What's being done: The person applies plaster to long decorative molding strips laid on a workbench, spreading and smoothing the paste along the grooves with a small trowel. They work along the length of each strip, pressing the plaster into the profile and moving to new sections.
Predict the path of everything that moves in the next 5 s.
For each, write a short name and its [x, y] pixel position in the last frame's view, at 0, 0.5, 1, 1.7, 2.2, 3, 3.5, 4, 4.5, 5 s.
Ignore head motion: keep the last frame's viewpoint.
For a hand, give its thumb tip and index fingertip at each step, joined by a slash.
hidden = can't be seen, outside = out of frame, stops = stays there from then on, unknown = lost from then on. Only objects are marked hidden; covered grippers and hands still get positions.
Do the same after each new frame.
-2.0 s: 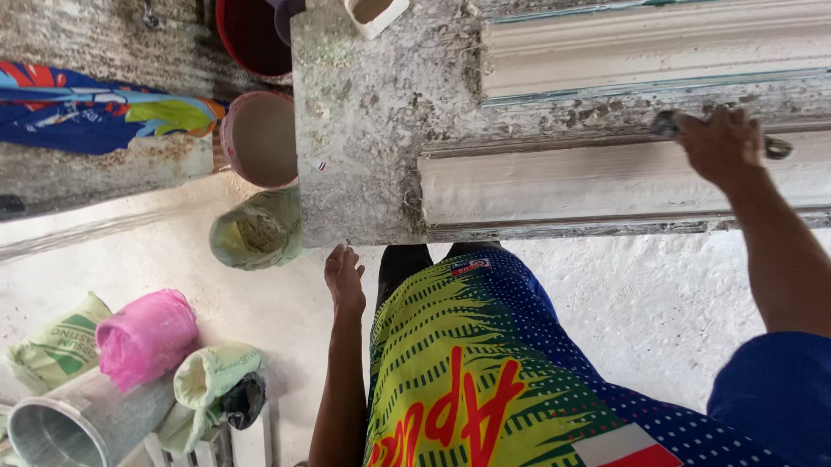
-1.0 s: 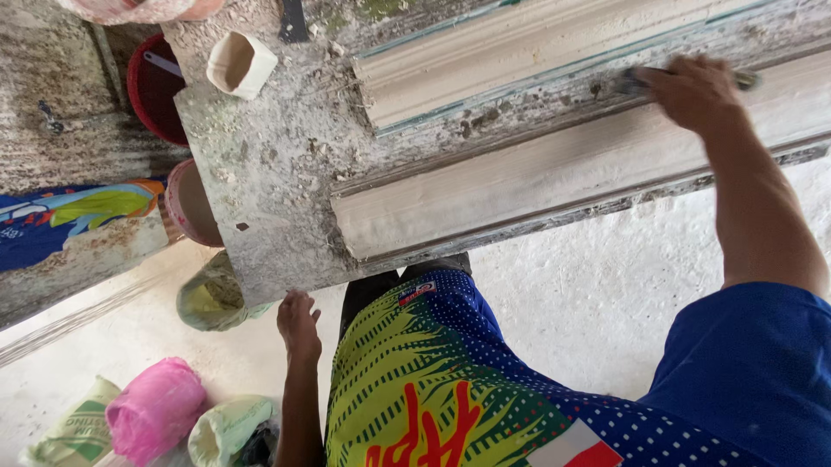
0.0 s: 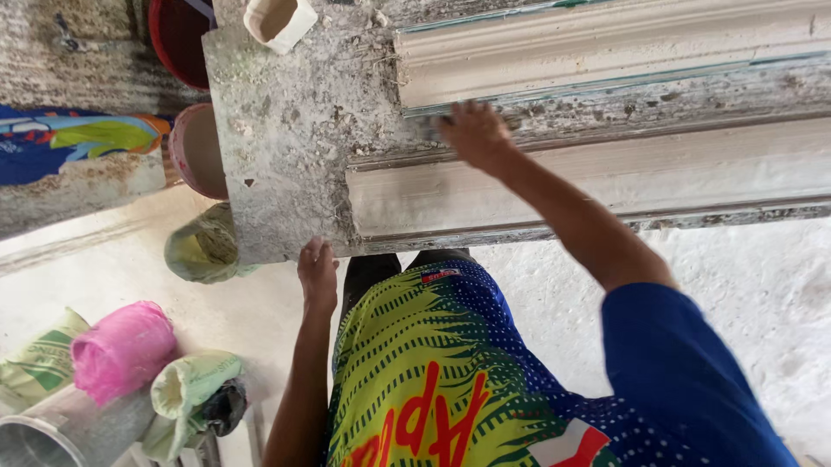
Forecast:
small metal scraper: [470, 127] [506, 116] [511, 122] [279, 208] [341, 242] [444, 324] [439, 324] [448, 335] [439, 329] [429, 329]
left hand: [326, 244]/[320, 237] [316, 259]/[310, 254] [279, 254]/[278, 246] [200, 246]/[205, 240] [220, 241]/[219, 235] [264, 228]/[262, 220] [253, 227]/[255, 222] [240, 187]/[244, 191] [270, 217]/[271, 222] [174, 456]/[211, 438]
right hand: [463, 141]/[444, 119] [492, 129]/[497, 125] [485, 139]/[479, 121] [285, 209]/[298, 204] [335, 260]/[348, 230] [433, 322]/[443, 329] [431, 321]/[437, 326] [441, 332]/[447, 335] [431, 327]/[441, 329] [422, 326]/[431, 328]

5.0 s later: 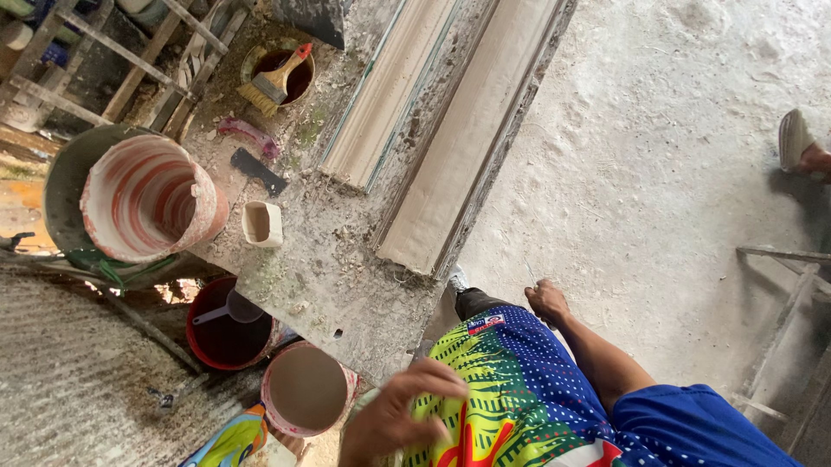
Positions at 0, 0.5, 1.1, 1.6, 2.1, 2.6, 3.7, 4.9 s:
small metal scraper: [534, 285] [524, 275] [543, 271] [447, 169] [414, 136] [381, 167] [374, 153] [429, 72]
left hand: [441, 435]/[451, 405] outside outside [561, 438]/[565, 437] [547, 201]/[550, 208] [390, 227]/[408, 232] [376, 234]/[368, 239] [380, 270]/[377, 273]
right hand: [526, 287]/[536, 286] [515, 274]/[523, 277] [531, 268]/[538, 273] [454, 181]/[454, 178] [401, 152]/[394, 150] [378, 178]/[386, 172] [374, 173]/[376, 172] [427, 87]/[424, 87]

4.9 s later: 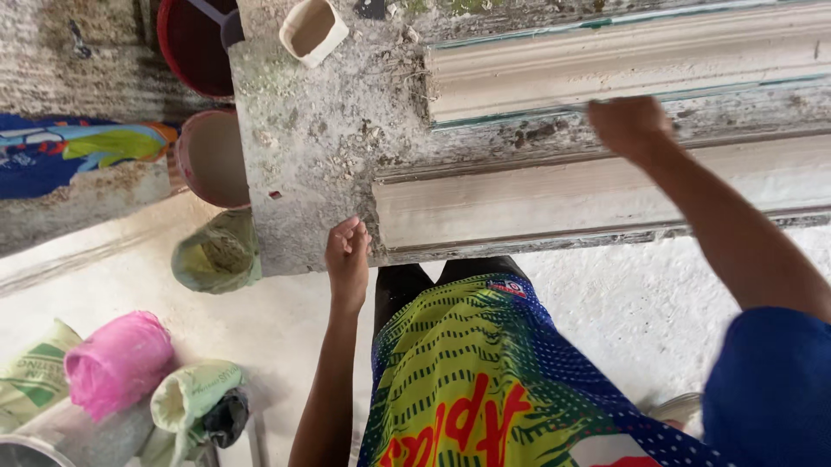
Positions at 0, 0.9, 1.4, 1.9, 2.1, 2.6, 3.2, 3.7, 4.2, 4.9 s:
small metal scraper: [626, 117] [477, 135] [442, 143] [453, 141] [457, 141] [672, 111] [589, 115] [549, 131] [725, 97] [621, 113]
left hand: [360, 228]/[358, 221] [301, 219]/[300, 213] [331, 209]/[330, 206] [312, 218]/[311, 213] [342, 194]/[343, 191] [357, 194]/[354, 189] [469, 159]/[463, 147] [423, 190]/[420, 183] [386, 217]/[382, 212] [403, 192]/[401, 187]
right hand: [603, 126]/[603, 120] [511, 107]/[501, 109] [509, 107]/[514, 121] unknown

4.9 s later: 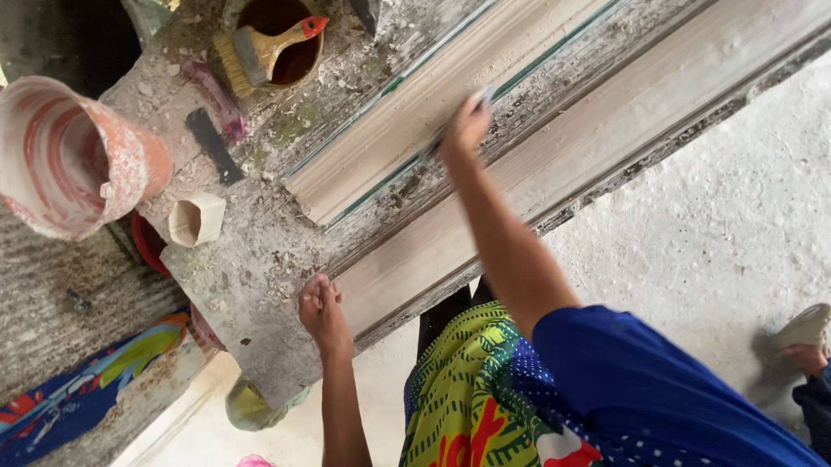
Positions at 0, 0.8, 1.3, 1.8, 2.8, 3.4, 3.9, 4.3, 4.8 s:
small metal scraper: [461, 121] outside [586, 22] outside outside outside [611, 4] outside outside
left hand: [324, 282]/[322, 278] [393, 167]/[381, 165] [472, 63]/[407, 75] [470, 61]/[412, 73] [460, 33]/[401, 55] outside outside outside outside
right hand: [487, 71]/[464, 86] outside outside outside outside outside outside outside outside

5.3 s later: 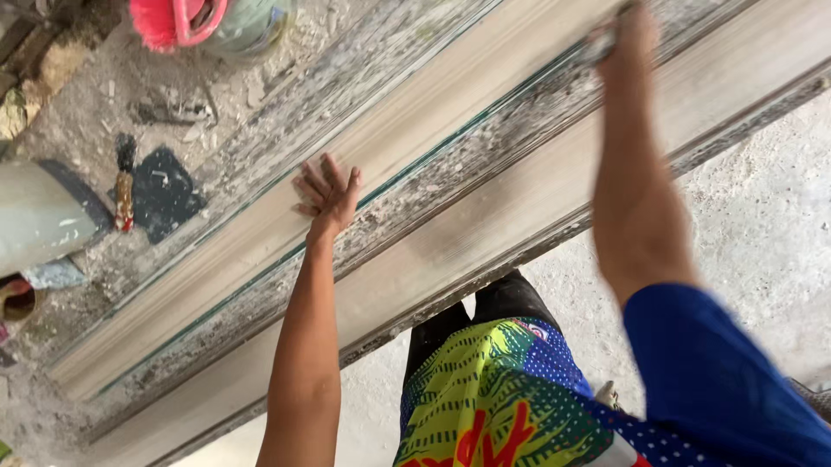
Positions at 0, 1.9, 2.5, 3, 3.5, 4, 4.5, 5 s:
small metal scraper: [608, 39] outside [632, 4] outside outside outside outside outside
left hand: [368, 160]/[323, 141] [504, 47]/[441, 35] [498, 43]/[442, 32] [479, 43]/[423, 36] outside outside outside outside

